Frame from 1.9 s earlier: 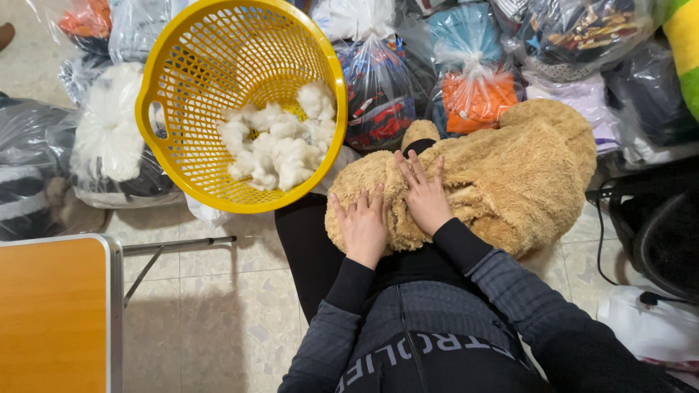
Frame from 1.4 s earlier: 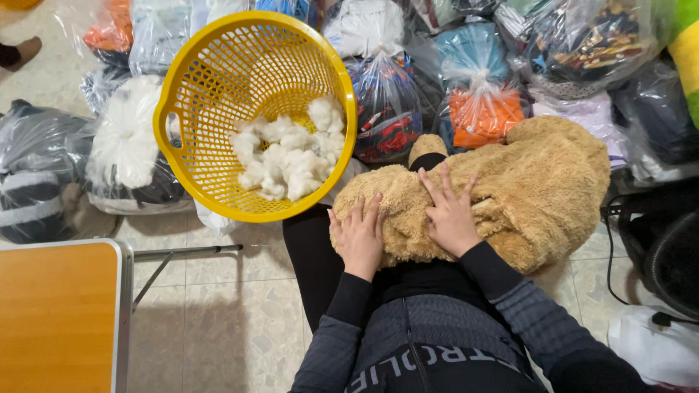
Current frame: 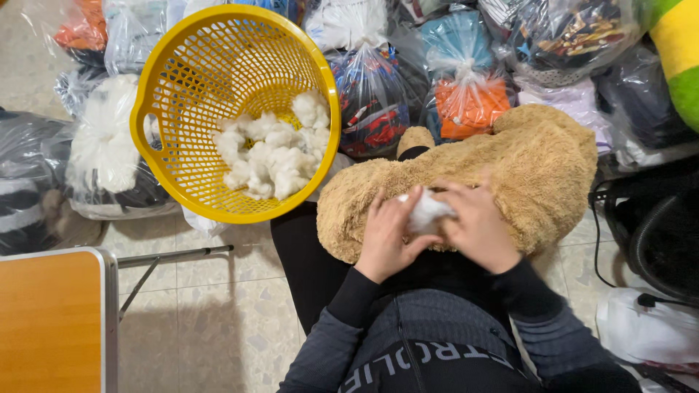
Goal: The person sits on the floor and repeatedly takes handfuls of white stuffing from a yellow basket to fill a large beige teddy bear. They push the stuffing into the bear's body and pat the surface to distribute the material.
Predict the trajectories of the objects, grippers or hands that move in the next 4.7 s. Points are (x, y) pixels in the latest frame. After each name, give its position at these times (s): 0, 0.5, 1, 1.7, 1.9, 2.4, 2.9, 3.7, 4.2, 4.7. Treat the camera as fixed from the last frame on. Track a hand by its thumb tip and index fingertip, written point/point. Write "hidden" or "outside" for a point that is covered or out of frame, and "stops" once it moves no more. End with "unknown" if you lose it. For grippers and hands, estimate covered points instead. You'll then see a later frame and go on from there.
clump of white stuffing: (427, 210) (328, 191) hidden hidden hidden hidden hidden hidden hidden hidden
left hand: (432, 238)/(416, 190) (328, 198)/(310, 179) (350, 194)/(331, 174) (397, 192)/(397, 177) (398, 198)/(394, 196) (395, 194)/(394, 191) (393, 198)/(393, 190) (388, 204)/(392, 192) stops
right hand: (445, 216)/(436, 198) (434, 201)/(432, 195) (427, 205)/(429, 202) (421, 213)/(424, 205) (420, 215)/(424, 212) (409, 207)/(409, 207) (408, 211)/(405, 197) (425, 222)/(426, 225) (412, 214)/(409, 208) (426, 217)/(429, 220)

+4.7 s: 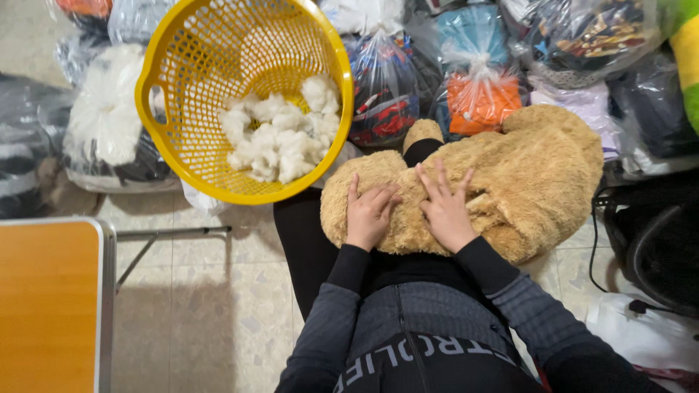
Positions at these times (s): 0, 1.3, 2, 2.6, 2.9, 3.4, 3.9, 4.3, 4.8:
clump of white stuffing: hidden (459, 195) (384, 190) hidden hidden hidden hidden hidden hidden
left hand: (397, 198)/(398, 188) (396, 204)/(398, 188) (367, 201)/(381, 184) (378, 190)/(377, 173) (388, 199)/(383, 190) (384, 195)/(379, 191) (388, 196)/(386, 194) stops
right hand: (428, 213)/(431, 217) (472, 195)/(484, 193) (427, 198)/(431, 185) (421, 206)/(422, 204) (423, 206)/(425, 207) (418, 217)/(422, 215) (417, 206)/(421, 213) (415, 212)/(419, 211) (418, 209)/(424, 215)

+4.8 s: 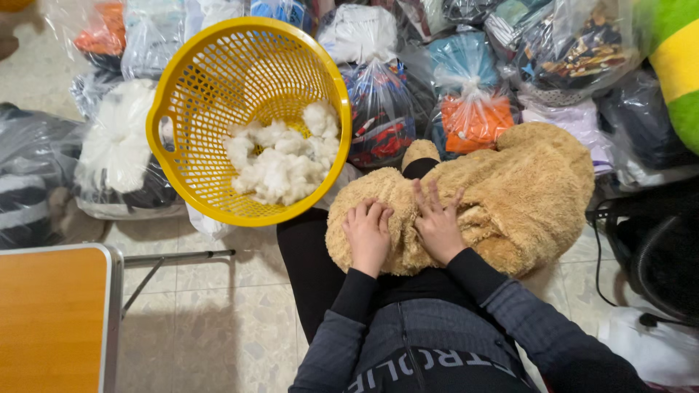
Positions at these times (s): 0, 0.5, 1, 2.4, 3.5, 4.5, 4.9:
left hand: (389, 210)/(386, 207) (392, 213)/(389, 211) (388, 209)/(383, 206) (332, 190)/(320, 171) (385, 213)/(381, 205) (390, 212)/(385, 208) (392, 214)/(389, 209)
right hand: (418, 222)/(425, 228) (415, 214)/(416, 202) (424, 221)/(432, 226) (437, 206)/(442, 204) (421, 225)/(427, 229) (417, 222)/(418, 222) (413, 217)/(408, 198)

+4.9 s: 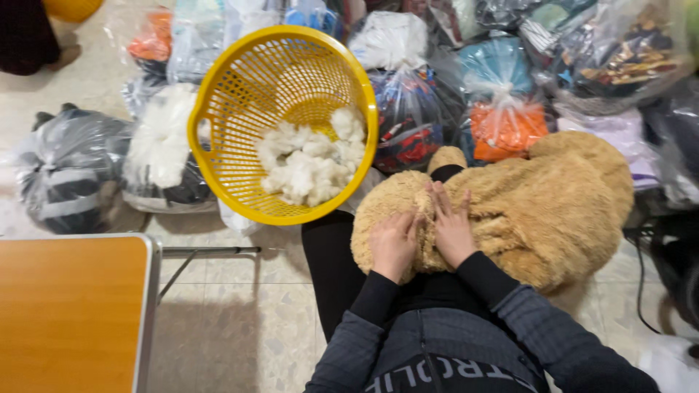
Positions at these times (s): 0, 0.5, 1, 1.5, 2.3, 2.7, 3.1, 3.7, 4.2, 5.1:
clump of white stuffing: hidden hidden hidden hidden (482, 219) (472, 225) (386, 196) hidden hidden hidden
left hand: (419, 219)/(416, 214) (412, 214)/(409, 204) (418, 218)/(417, 207) (414, 217)/(412, 205) (406, 212)/(401, 203) (447, 241)/(434, 206) (377, 199)/(373, 188) (410, 219)/(398, 197) (414, 221)/(410, 221) (432, 234)/(430, 223)
right hand: (440, 224)/(436, 205) (451, 226)/(457, 233) (441, 220)/(435, 196) (447, 224)/(445, 215) (494, 221)/(500, 223) (475, 227)/(480, 222) (454, 230)/(449, 208) (454, 233)/(454, 230) (452, 241)/(459, 242) (456, 239)/(470, 188)

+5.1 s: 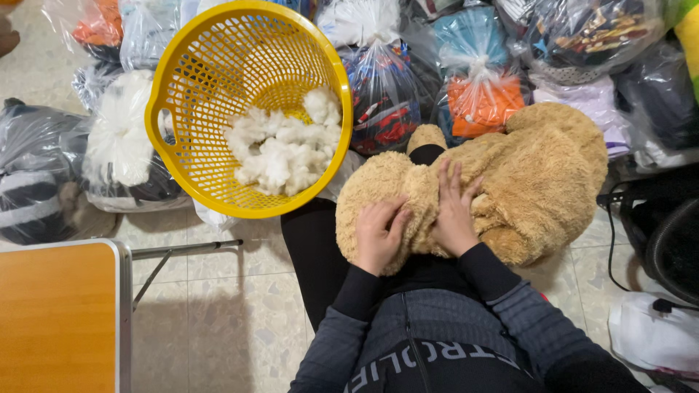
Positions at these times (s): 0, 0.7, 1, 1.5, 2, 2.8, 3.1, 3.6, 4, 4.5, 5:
large beige teddy bear: (489, 191) (491, 188) (489, 186) (492, 190) (491, 188) (485, 188) (500, 201) (509, 203) (485, 191) (487, 194) (494, 193)
left hand: (407, 212)/(404, 201) (373, 209)/(363, 209) (360, 212)/(358, 213) (401, 216)/(384, 213) (450, 213)/(424, 196) (401, 199)/(402, 201) (421, 224)/(426, 225) (407, 207)/(373, 200) (399, 213)/(365, 187) (410, 219)/(409, 190) (419, 205)/(433, 193)
right hand: (434, 215)/(444, 162) (472, 211)/(469, 208) (456, 206)/(448, 170) (454, 218)/(447, 210) (460, 192)/(461, 197) (444, 175)/(442, 178) (478, 213)/(478, 218) (408, 168)/(402, 177) (410, 191)/(409, 174) (435, 213)/(448, 198) (496, 149)/(495, 155)

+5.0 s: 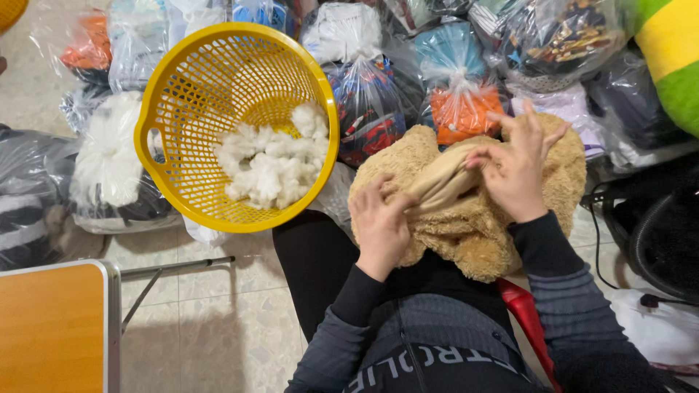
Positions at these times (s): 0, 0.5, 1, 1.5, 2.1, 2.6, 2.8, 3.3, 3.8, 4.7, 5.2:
left hand: (402, 214)/(414, 201) (407, 212)/(416, 200) (421, 224)/(416, 218) (425, 228)/(427, 221) (432, 209)/(419, 195) (410, 189)/(398, 192) (398, 199)/(388, 204) (366, 205)/(358, 211) (391, 233)/(395, 220) (380, 224)/(381, 209) (388, 233)/(370, 201)
right hand: (473, 156)/(472, 162) (462, 162)/(480, 170) (470, 191)/(478, 193) (496, 191)/(509, 182) (455, 226)/(458, 219) (445, 209)/(438, 205) (436, 212)/(443, 213) (420, 218)/(424, 221) (418, 219)/(423, 221) (410, 228)/(411, 215) (403, 213)/(408, 213)

